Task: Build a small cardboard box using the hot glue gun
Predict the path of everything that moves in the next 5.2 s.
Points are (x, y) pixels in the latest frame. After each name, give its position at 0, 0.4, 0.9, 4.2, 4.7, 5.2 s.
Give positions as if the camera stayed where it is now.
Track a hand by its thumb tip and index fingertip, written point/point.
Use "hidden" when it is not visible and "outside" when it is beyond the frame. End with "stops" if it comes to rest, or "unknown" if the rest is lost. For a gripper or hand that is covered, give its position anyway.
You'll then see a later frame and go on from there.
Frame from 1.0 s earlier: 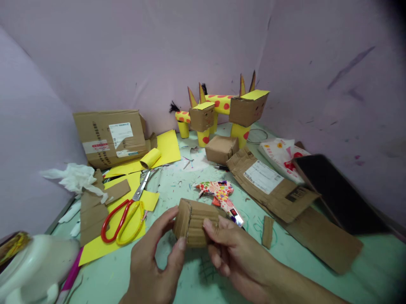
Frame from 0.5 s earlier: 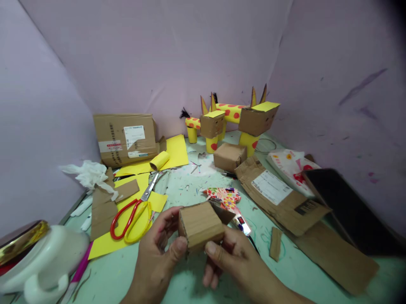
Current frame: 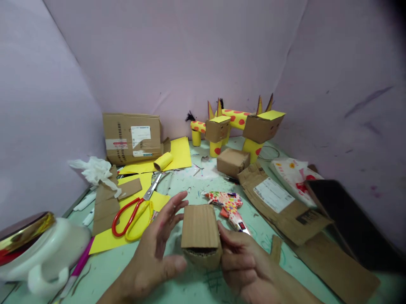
small brown cardboard box: (201, 234) (192, 230) (169, 205) (182, 210) stops
floral patterned hot glue gun: (228, 204) (228, 204) (228, 204) hidden (236, 227) hidden
left hand: (186, 251)/(182, 198) (196, 252)/(180, 197) (171, 206)/(153, 187) (186, 224)/(164, 196) (184, 224)/(162, 195) (182, 223)/(161, 195)
right hand: (208, 219)/(196, 232) (210, 218)/(196, 229) (313, 173)/(307, 182) unknown

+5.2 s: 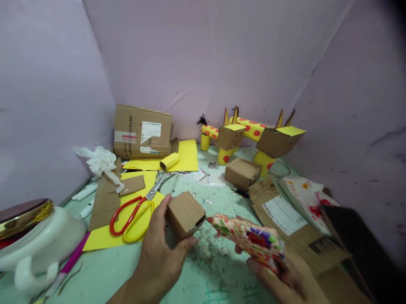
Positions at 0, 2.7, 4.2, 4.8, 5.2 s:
floral patterned hot glue gun: hidden hidden hidden (255, 212) (256, 229)
left hand: (186, 231)/(166, 198) (190, 234)/(169, 200) (188, 230)/(166, 195) (194, 235)/(174, 198) (193, 234)/(172, 197)

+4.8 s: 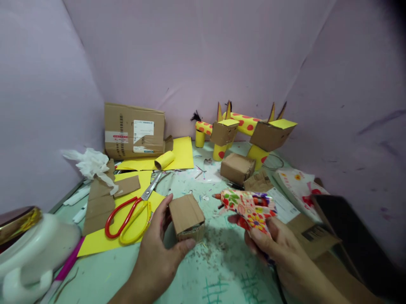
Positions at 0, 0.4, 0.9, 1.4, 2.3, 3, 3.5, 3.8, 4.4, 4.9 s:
small brown cardboard box: (187, 218) (185, 217) (186, 216) (185, 216) (186, 220) (199, 231) (201, 236) stops
floral patterned hot glue gun: (250, 206) (251, 223) (243, 242) (243, 242) (224, 197) (230, 202) stops
left hand: (191, 233)/(170, 197) (190, 232)/(168, 196) (185, 231)/(166, 197) (186, 231)/(165, 197) (190, 233)/(169, 197) (206, 251)/(183, 204) (197, 253)/(193, 220) (195, 256)/(202, 231) (194, 256)/(205, 234) (194, 258)/(206, 235)
right hand: (246, 223)/(243, 229) (253, 237)/(241, 236) (249, 263)/(238, 235) (250, 264)/(239, 235) (224, 210)/(236, 220) (212, 260)/(209, 198) (206, 262)/(203, 208) (209, 259)/(202, 209) stops

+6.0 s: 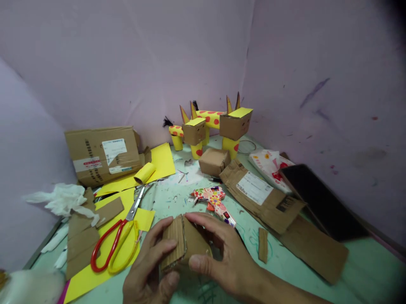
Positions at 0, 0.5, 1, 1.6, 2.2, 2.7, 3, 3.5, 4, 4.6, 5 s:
small brown cardboard box: (184, 245) (185, 250) (182, 255) (183, 257) (183, 256) (183, 257) (183, 257) (181, 254) (183, 258) stops
left hand: (175, 269)/(175, 244) (175, 266)/(176, 239) (174, 265)/(176, 240) (176, 269)/(180, 243) (177, 268)/(174, 248) (176, 266)/(175, 251) (177, 267)/(175, 250) (176, 273)/(172, 258) (176, 293)/(178, 289) (166, 258)/(170, 244) (166, 257)/(170, 244)
right hand: (185, 264)/(184, 218) (192, 251)/(188, 227) (192, 246)/(185, 235) (190, 245)/(193, 230) (192, 245)/(196, 240) (193, 244)/(195, 241) (193, 244)/(195, 241) (195, 253)/(194, 248) (199, 270)/(192, 258) (189, 292)/(185, 230) outside/(182, 226)

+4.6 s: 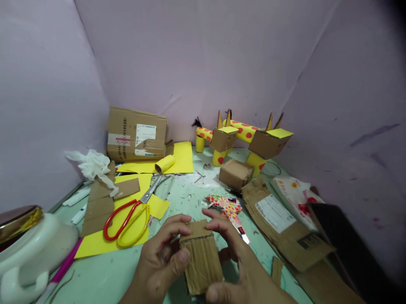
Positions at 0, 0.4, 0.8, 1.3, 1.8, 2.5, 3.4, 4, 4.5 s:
left hand: (189, 249)/(190, 237) (188, 248)/(191, 237) (189, 252)/(193, 238) (195, 259)/(199, 243) (197, 259)/(201, 243) stops
right hand: (202, 291)/(204, 229) outside/(206, 224) (206, 292)/(203, 233) (211, 262)/(202, 237) (213, 260)/(203, 236) (213, 260)/(206, 237) (213, 259)/(205, 235) stops

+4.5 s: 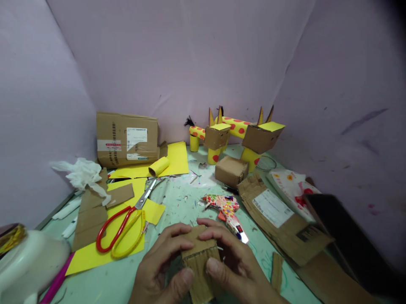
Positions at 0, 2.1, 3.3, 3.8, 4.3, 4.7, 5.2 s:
small brown cardboard box: (201, 261) (201, 245) (200, 248) (199, 251) (202, 259) stops
right hand: (209, 265)/(198, 241) (203, 269)/(192, 234) (209, 269)/(196, 239) (208, 271)/(197, 238) (207, 265)/(198, 240) (207, 263)/(199, 243) (208, 262)/(201, 246)

